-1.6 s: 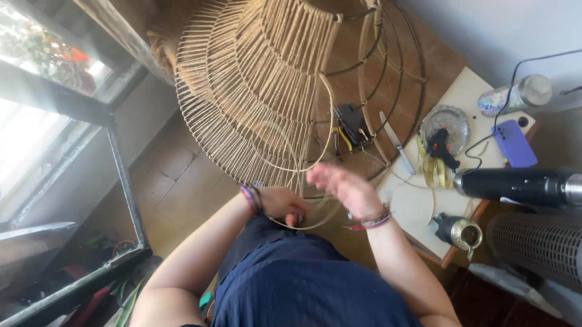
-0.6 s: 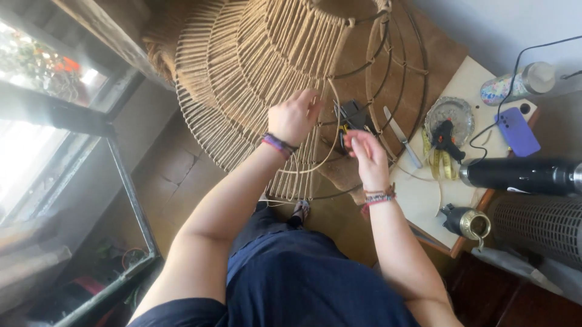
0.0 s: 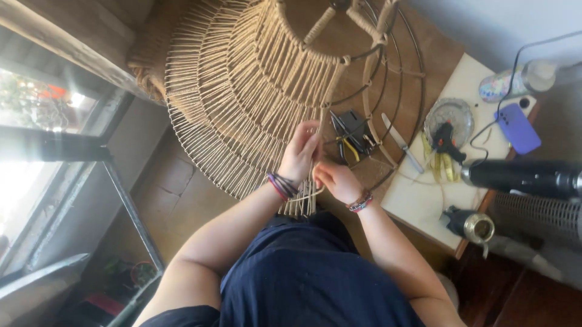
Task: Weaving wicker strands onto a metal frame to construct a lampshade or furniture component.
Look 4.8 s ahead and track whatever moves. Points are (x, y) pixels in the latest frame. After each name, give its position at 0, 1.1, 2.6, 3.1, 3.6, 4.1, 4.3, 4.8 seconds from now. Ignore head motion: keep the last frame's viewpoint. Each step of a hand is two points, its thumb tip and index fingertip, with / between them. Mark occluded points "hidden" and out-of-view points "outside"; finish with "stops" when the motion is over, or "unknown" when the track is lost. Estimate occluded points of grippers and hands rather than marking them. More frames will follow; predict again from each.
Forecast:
long tan wicker strand: (318, 159) (314, 160) (331, 174) (332, 197) (335, 185) (323, 158) (328, 147) (362, 138)
left hand: (315, 135)/(323, 124) (321, 174)/(318, 157) (350, 101)/(337, 114) (357, 94)/(340, 105) (363, 88)/(348, 88) (349, 81)/(347, 93) (355, 85)/(354, 94) (363, 176)/(357, 172)
right hand: (317, 170)/(317, 176) (324, 134)/(316, 133) (321, 96)/(315, 77) (341, 104)/(320, 73) (326, 124)/(312, 94) (334, 141)/(324, 109) (336, 148)/(328, 115) (354, 111)/(347, 135)

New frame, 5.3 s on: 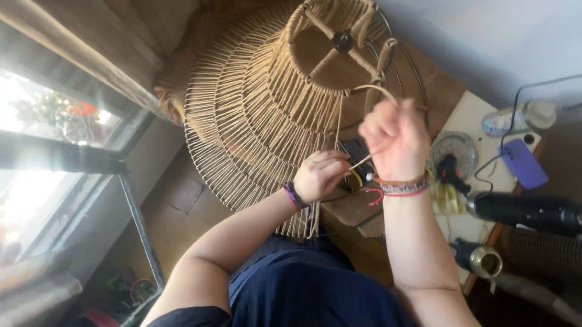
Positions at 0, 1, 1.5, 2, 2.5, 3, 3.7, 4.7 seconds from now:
long tan wicker strand: (362, 162) (386, 163) (340, 178) (359, 146) (351, 153) (355, 148) (334, 174) (339, 195)
left hand: (346, 169)/(345, 168) (337, 207)/(335, 220) (337, 202)/(337, 218) (337, 198)/(338, 197) (328, 144)/(343, 146) (340, 167)/(344, 180) (321, 191)/(331, 197) (337, 142)/(344, 134)
right hand: (406, 105)/(382, 119) (349, 212)/(331, 191) (349, 213)/(333, 198) (360, 147)/(344, 153) (349, 164)/(339, 170) (357, 161)/(333, 154) (338, 210)/(327, 219) (339, 210)/(335, 225)

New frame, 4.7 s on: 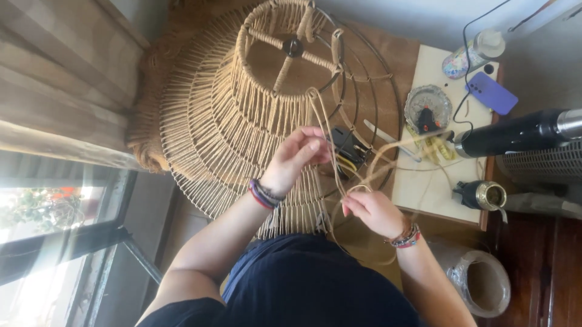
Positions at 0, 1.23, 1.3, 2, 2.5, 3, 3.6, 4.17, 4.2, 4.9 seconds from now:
partly woven wire lampshade frame: (277, 111) (277, 111) (277, 111) (277, 111) (277, 111) (290, 101) (283, 104) (303, 88) (303, 88) (292, 96)
long tan wicker strand: (340, 184) (350, 203) (342, 202) (361, 184) (390, 180) (404, 175) (418, 136) stops
left hand: (317, 140)/(321, 130) (316, 155)/(339, 160) (311, 166)/(332, 172) (332, 178)/(355, 178) (327, 148)/(342, 148) (330, 62)/(318, 38) (344, 26)/(328, 13) outside outside (360, 70)/(366, 63)
right hand: (346, 197)/(349, 212) (353, 220)/(359, 230) (354, 214)/(354, 220) (351, 215)/(350, 224) (361, 229)/(365, 227) (419, 167)/(425, 158) (369, 139)/(369, 143) (367, 147)/(370, 150) (368, 148)/(371, 150) (392, 170)/(399, 169)

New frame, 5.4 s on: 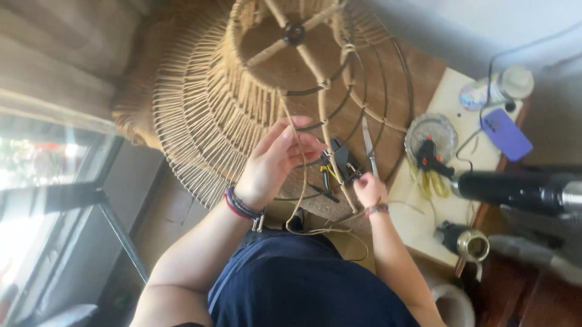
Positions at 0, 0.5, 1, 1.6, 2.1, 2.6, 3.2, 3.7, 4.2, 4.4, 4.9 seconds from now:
partly woven wire lampshade frame: (284, 95) (280, 95) (265, 109) (273, 105) (274, 104) (261, 101) (259, 97) (270, 101) stops
long tan wicker strand: (303, 173) (244, 212) (260, 233) (275, 230) (272, 232) (252, 210) (277, 185) (344, 134) (307, 167) (302, 151) (312, 136)
left hand: (288, 131)/(306, 121) (266, 110)/(284, 102) (278, 160)/(282, 136) (279, 158)/(286, 136) (272, 146)/(279, 122) (279, 100)/(278, 86) (309, 79)/(291, 84) (340, 170)/(331, 164) (301, 183)/(301, 187) (285, 168)/(305, 174) (309, 198)/(297, 200)
right hand: (356, 182)/(362, 181) (361, 172)/(364, 168) (337, 85)/(318, 85) (301, 105)/(303, 106) (297, 103)/(287, 101) (300, 99)/(285, 80) (332, 59)/(329, 67) (344, 79)/(328, 72) (356, 109)/(320, 109) (337, 166)/(329, 174) (321, 157)/(306, 152)

